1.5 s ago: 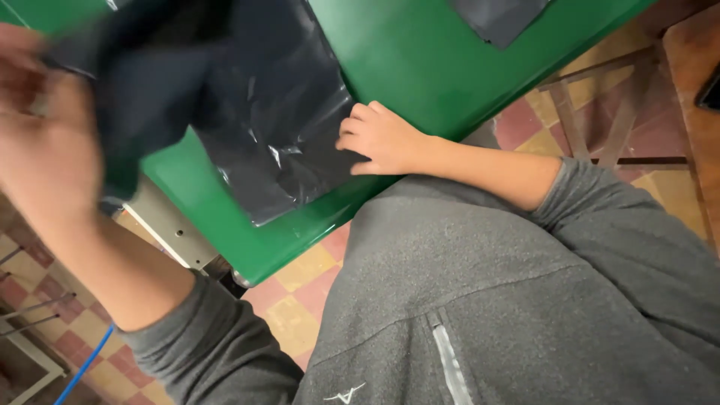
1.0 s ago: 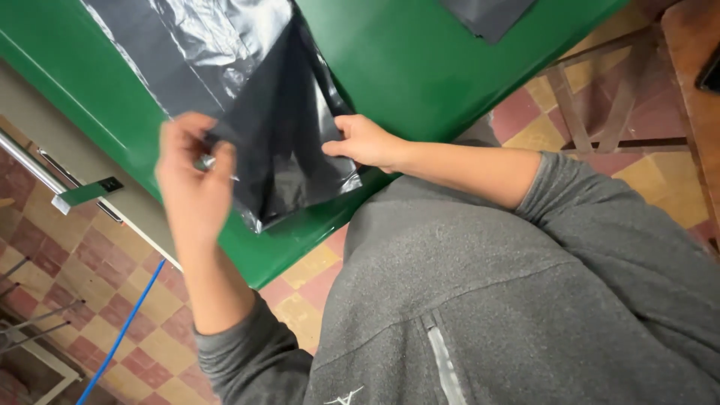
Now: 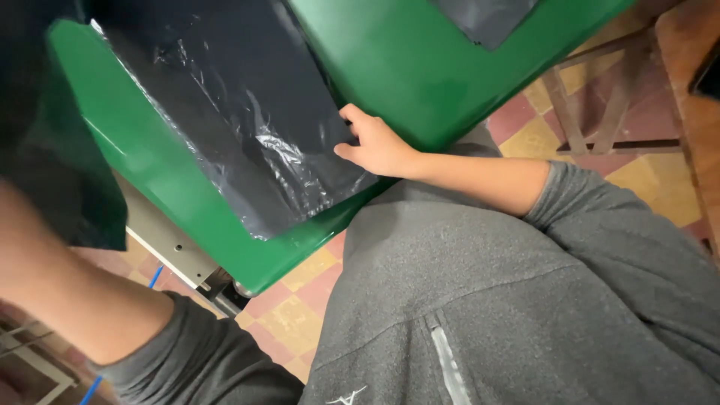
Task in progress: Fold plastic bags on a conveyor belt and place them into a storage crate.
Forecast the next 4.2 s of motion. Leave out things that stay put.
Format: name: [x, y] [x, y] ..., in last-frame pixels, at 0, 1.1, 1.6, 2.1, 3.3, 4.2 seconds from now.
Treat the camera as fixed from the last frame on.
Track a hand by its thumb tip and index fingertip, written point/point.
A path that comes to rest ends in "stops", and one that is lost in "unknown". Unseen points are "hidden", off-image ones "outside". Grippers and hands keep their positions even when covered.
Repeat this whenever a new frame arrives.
stack of dark gray plastic bags: [231, 101] [160, 45] [114, 62] [174, 122] [197, 94] [191, 83]
left hand: [35, 169]/[31, 185] [251, 170]/[240, 162] [103, 170]/[90, 175] outside [252, 167]/[226, 143] [222, 147]/[224, 142]

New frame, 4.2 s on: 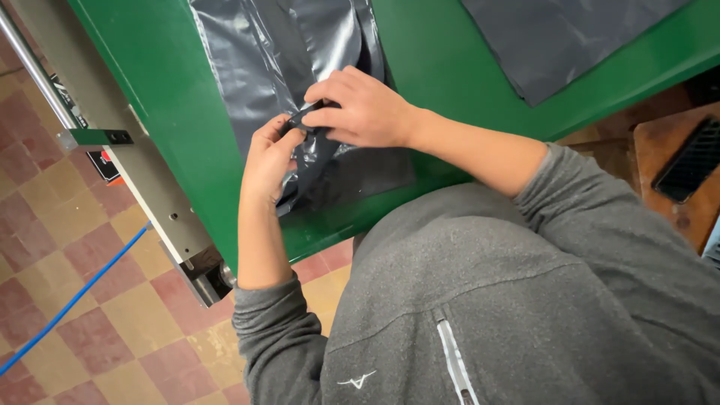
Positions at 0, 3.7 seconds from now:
stack of dark gray plastic bags: [298, 68] [234, 84]
left hand: [301, 131]/[304, 126] [106, 111]/[109, 83]
right hand: [335, 144]/[313, 127] [340, 175]/[345, 166]

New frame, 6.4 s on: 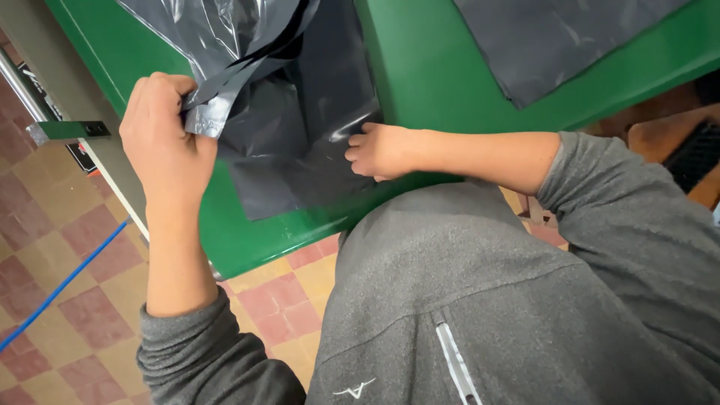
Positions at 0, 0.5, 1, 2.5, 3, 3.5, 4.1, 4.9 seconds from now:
stack of dark gray plastic bags: [276, 73] [276, 65] [269, 65] [251, 68] [250, 64] [247, 58] [294, 79] [215, 83]
left hand: [197, 110]/[190, 103] [232, 134]/[233, 111] [267, 136]/[251, 116] [118, 30]/[109, 23] unknown
right hand: [382, 180]/[375, 170] [333, 148]/[332, 145] [309, 129]/[312, 116] [368, 176]/[365, 169] [389, 197]/[387, 194] [358, 165]/[351, 152] [365, 85]/[350, 96] [283, 51]/[291, 62]

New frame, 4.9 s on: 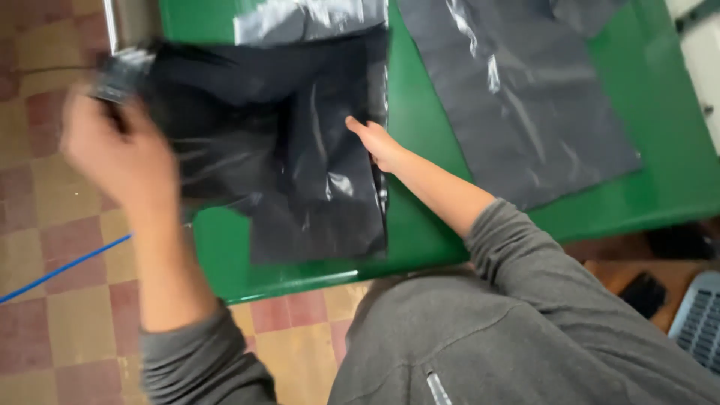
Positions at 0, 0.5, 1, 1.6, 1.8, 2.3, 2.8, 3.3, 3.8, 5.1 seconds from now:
stack of dark gray plastic bags: [292, 129] [311, 145] [278, 114] [331, 100] [336, 101] [332, 121] [316, 125] [313, 137] [325, 120] [330, 136]
right hand: [346, 119]/[346, 128] [358, 118]/[364, 109] [344, 91]/[322, 119] [398, 42]/[398, 43] [411, 56]/[411, 50] [406, 53]/[405, 50] [419, 54]/[410, 67] [391, 145]/[397, 136] [386, 141]/[401, 118] [379, 95]/[380, 59]

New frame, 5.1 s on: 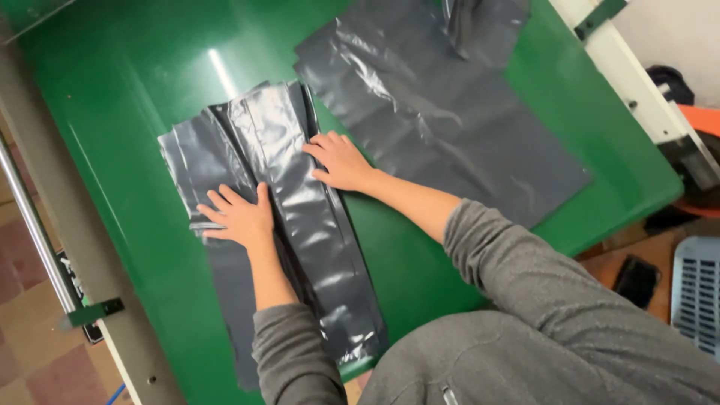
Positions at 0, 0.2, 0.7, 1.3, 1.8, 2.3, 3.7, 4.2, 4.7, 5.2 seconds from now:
stack of dark gray plastic bags: [276, 231] [276, 231] [295, 198] [291, 204] [300, 193] [294, 201] [313, 212] stops
left hand: [268, 185]/[224, 184] [330, 150]/[291, 138] [299, 134]/[294, 140] [319, 138]/[310, 137] [338, 145]/[320, 128] [250, 171]/[207, 182] [246, 138]/[222, 135] [248, 121]/[240, 121] [220, 141]/[196, 136] [228, 139]/[181, 128]
right hand: [314, 174]/[305, 147] [329, 127]/[326, 104] [339, 98]/[335, 85] [346, 101]/[337, 87] [334, 133]/[329, 113] [349, 111]/[352, 74] [351, 134]/[350, 103] [361, 130]/[352, 110] [344, 133]/[343, 104] [340, 133]/[343, 86]

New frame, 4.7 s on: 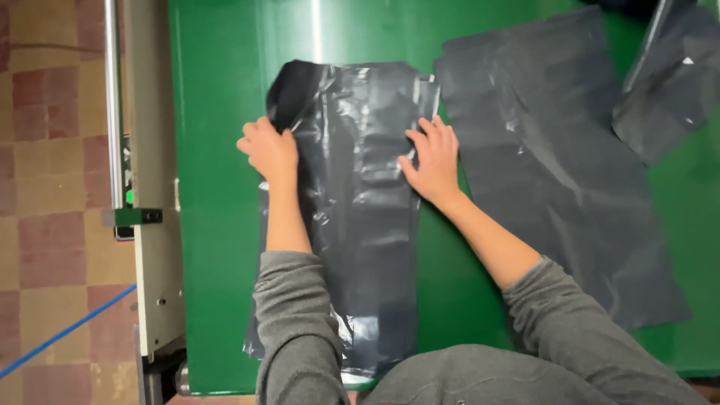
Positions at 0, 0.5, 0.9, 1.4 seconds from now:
left hand: [286, 133]/[267, 123] [294, 134]/[256, 113] [321, 144]/[289, 119] [420, 201]/[391, 153]
right hand: [402, 160]/[410, 133] [399, 159]/[416, 116] [397, 172]/[404, 141] unknown

